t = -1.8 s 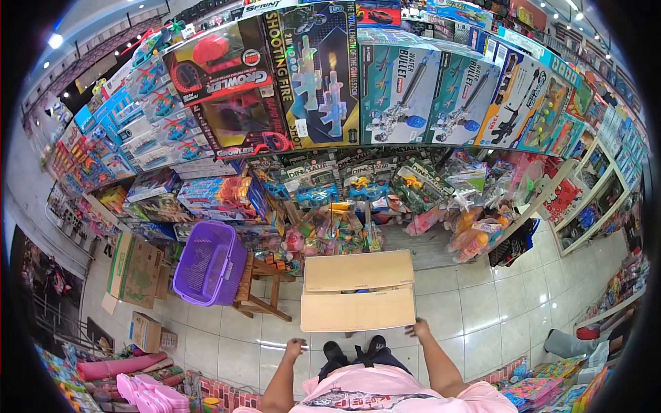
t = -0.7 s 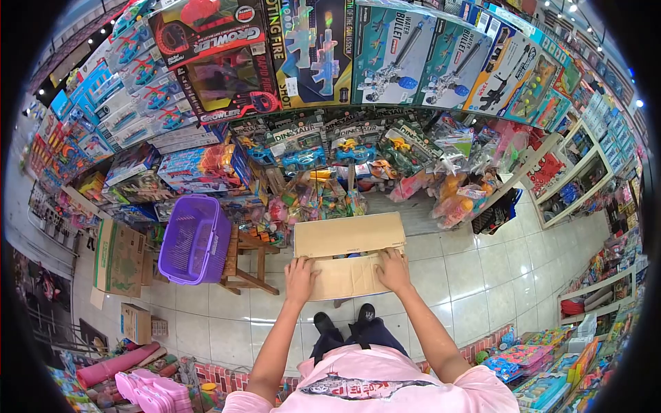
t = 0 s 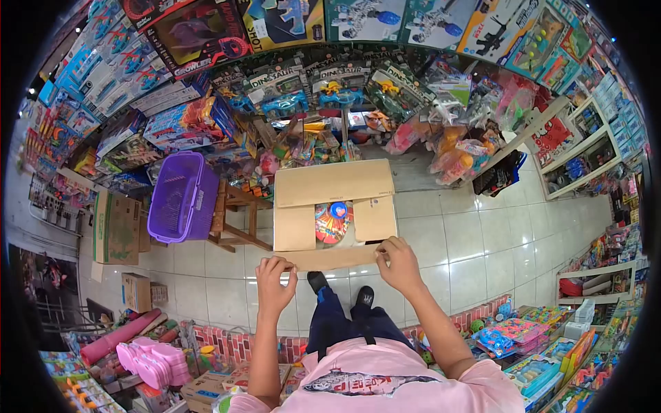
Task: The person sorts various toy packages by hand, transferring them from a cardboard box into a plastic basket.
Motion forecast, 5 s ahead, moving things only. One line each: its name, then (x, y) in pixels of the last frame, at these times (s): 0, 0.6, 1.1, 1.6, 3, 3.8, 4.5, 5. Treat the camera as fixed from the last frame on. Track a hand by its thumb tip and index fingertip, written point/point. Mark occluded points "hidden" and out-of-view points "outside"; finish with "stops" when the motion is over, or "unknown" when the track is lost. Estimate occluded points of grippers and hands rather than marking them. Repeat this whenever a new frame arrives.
brown cardboard box: (335, 214) (335, 211) (335, 206) (331, 216) (336, 208) (330, 201) (318, 207) (321, 210)
left hand: (295, 272)/(292, 270) (310, 260)/(299, 231) (306, 255)/(297, 231) (298, 226)/(289, 206) (296, 170)/(297, 169) (282, 214)/(282, 199) (256, 227)/(259, 214) (239, 236)/(237, 225)
right hand: (380, 256)/(383, 254) (370, 257)/(372, 228) (370, 247)/(370, 229) (347, 222)/(359, 200) (363, 168)/(361, 160) (326, 208)/(326, 204) (267, 229)/(270, 216) (268, 230)/(276, 228)

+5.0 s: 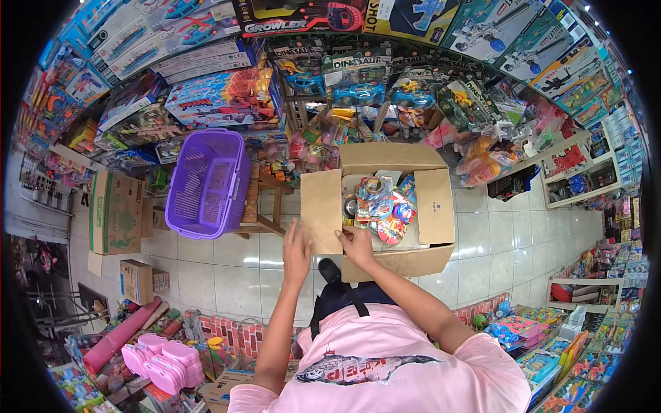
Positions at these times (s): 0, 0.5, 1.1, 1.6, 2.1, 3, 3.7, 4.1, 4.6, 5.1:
brown cardboard box: (390, 212) (394, 212) (392, 208) (419, 212) (395, 208) (389, 208) stops
red pack with blue yoyo: (396, 220) (396, 220) (396, 220) (396, 220) (396, 220) (394, 220) (362, 251) (343, 251) (334, 254) (296, 257)
blue and red pack with silver yoyo: (373, 198) (373, 198) (373, 198) (373, 198) (373, 198) (373, 198) (373, 198) (372, 197) (373, 203) (349, 223)
left hand: (306, 238)/(303, 225) (342, 244)/(344, 230) (427, 239)/(423, 235) (477, 239)/(474, 226) (445, 238)/(450, 225) (388, 230)/(385, 218) (362, 238)/(362, 234) (338, 242)/(338, 238) (329, 245)/(328, 241) (283, 251)/(283, 245)
right hand: (337, 231)/(343, 228) (353, 242)/(349, 225) (453, 244)/(453, 229) (489, 232)/(490, 215) (459, 237)/(457, 223) (402, 219)/(410, 199) (374, 249)/(377, 223) (382, 200)/(390, 201) (383, 202)/(387, 206) (368, 219)/(359, 196)

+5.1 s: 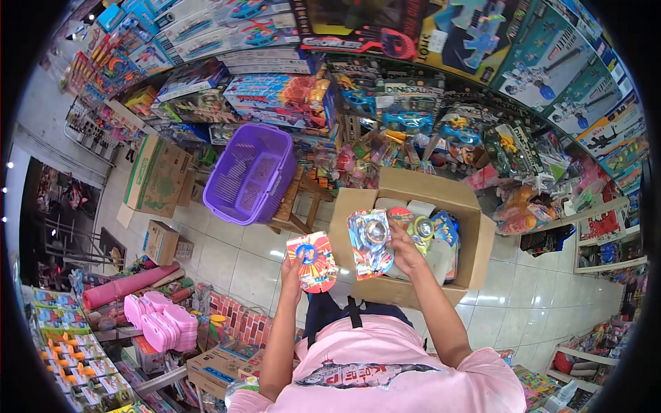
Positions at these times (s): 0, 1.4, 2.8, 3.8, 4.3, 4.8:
red pack with blue yoyo: (313, 262) (193, 208) (261, 201) (257, 197) stops
blue and red pack with silver yoyo: (371, 244) (248, 198) (248, 189) (247, 195) stops
left hand: (301, 253)/(304, 248) (185, 203)/(188, 202) (252, 192)/(256, 187) (220, 225)/(222, 225) (226, 287)/(226, 290) (247, 283)/(247, 285)
right hand: (388, 244)/(386, 220) (247, 185)/(254, 188) (267, 199)/(280, 198) (297, 231)/(305, 234) (306, 299)/(307, 307) (328, 307)/(331, 309)

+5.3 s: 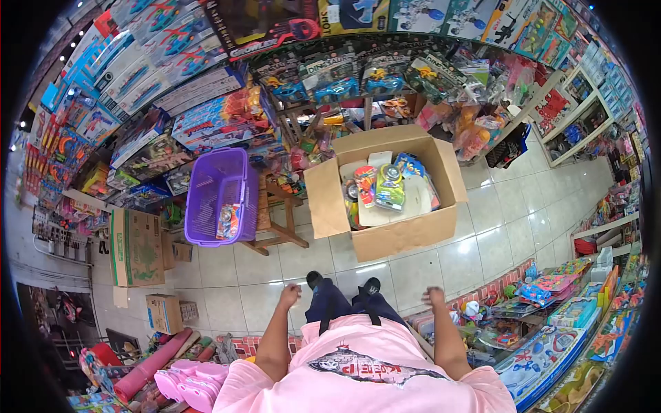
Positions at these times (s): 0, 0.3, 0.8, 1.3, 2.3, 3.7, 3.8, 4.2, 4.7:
green pack with yellow yoyo: (389, 187) (389, 187) (389, 185) (375, 190) (334, 225) (194, 278) (186, 272) (174, 246) (193, 208)
red pack with blue-green yoyo: (366, 183) (366, 183) (366, 183) (381, 166) (371, 167) (217, 196) (222, 193) (229, 191) (228, 189)
left hand: (300, 284)/(300, 287) (301, 220)/(302, 218) (380, 199)/(372, 199) (361, 182)/(357, 182) (318, 209)/(315, 213) (182, 272)/(183, 271) (174, 266)/(177, 265) (162, 238)/(165, 239) (188, 194)/(193, 194)
right hand: (428, 287)/(425, 288) (456, 215)/(458, 210) (399, 202)/(408, 203) (398, 185)/(391, 183) (376, 180)/(379, 167) (216, 205)/(222, 194) (222, 201)/(227, 188) (228, 205)/(232, 187) (204, 194)/(210, 193)

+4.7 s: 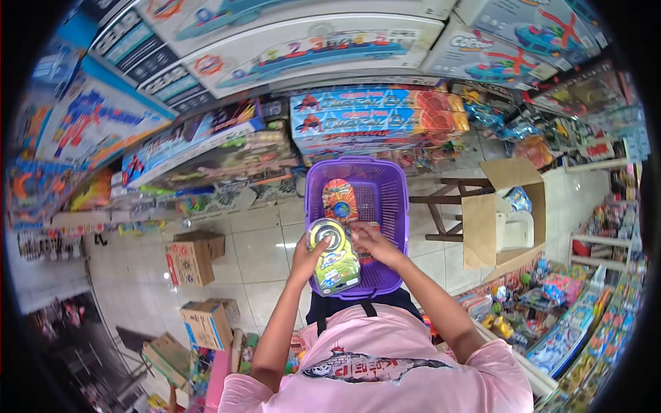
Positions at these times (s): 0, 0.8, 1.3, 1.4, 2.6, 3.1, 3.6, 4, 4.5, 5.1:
green pack with yellow yoyo: (334, 256) (358, 206) (370, 214) (370, 214) (370, 214) (370, 214) hidden hidden hidden hidden
red pack with purple yoyo: hidden hidden hidden hidden (510, 232) (510, 232) (510, 234) (507, 232) (513, 238) (512, 248)
white-backed pack with silver yoyo: hidden hidden hidden hidden (490, 227) (490, 227) (490, 227) (491, 231) (507, 213) (509, 222)
left hand: (329, 240)/(325, 232) (353, 209)/(347, 189) (346, 229)/(343, 212) (320, 250)/(315, 236) (408, 292)/(405, 290) (490, 264)/(489, 257) (513, 241)/(511, 237) (514, 231)/(508, 235) (521, 216)/(522, 217) (528, 235)/(520, 229)
right hand: (354, 237)/(350, 228) (365, 207)/(372, 193) (408, 237)/(404, 228) (425, 256)/(424, 249) (467, 314)/(463, 313) (507, 293)/(505, 291) (533, 239)/(540, 233) (528, 233)/(528, 229) (548, 234)/(550, 229) (545, 236)/(545, 229)

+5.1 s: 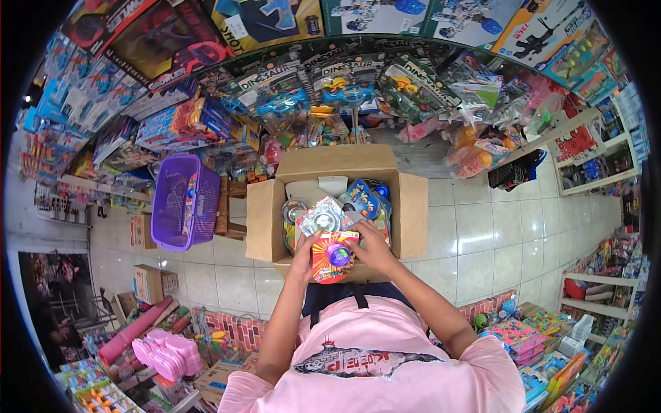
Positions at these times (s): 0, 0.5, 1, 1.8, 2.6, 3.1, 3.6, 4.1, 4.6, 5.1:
red pack with purple yoyo: (334, 257) (331, 251) (312, 253) (327, 241) (313, 246) (309, 247) (305, 245) (275, 257) (228, 278) (200, 290)
white-backed pack with silver yoyo: (322, 220) (310, 234) hidden hidden hidden hidden hidden hidden hidden hidden
grey-backed yoyo pack: (353, 218) (353, 218) (353, 234) (343, 219) hidden hidden hidden hidden hidden hidden
blue YoYo pack: (364, 200) (364, 200) (364, 200) (364, 200) (358, 208) (356, 209) (356, 199) (304, 196) (215, 244) (181, 246)
left hand: (315, 233)/(318, 226) (313, 241)/(317, 231) (300, 247)/(299, 240) (301, 234)/(312, 227) (278, 236)/(303, 228) (275, 240)/(298, 230) (273, 241)/(293, 231) (255, 261)/(260, 250) (203, 287)/(204, 279) (176, 299)/(176, 292)
right hand: (351, 241)/(352, 231) (344, 234)/(347, 230) (363, 231)/(377, 223) (354, 237)/(346, 230) (369, 218)/(381, 212) (365, 218)/(365, 215) (381, 200)/(379, 201) (339, 194)/(334, 197) (232, 236)/(234, 242) (189, 240)/(191, 245)

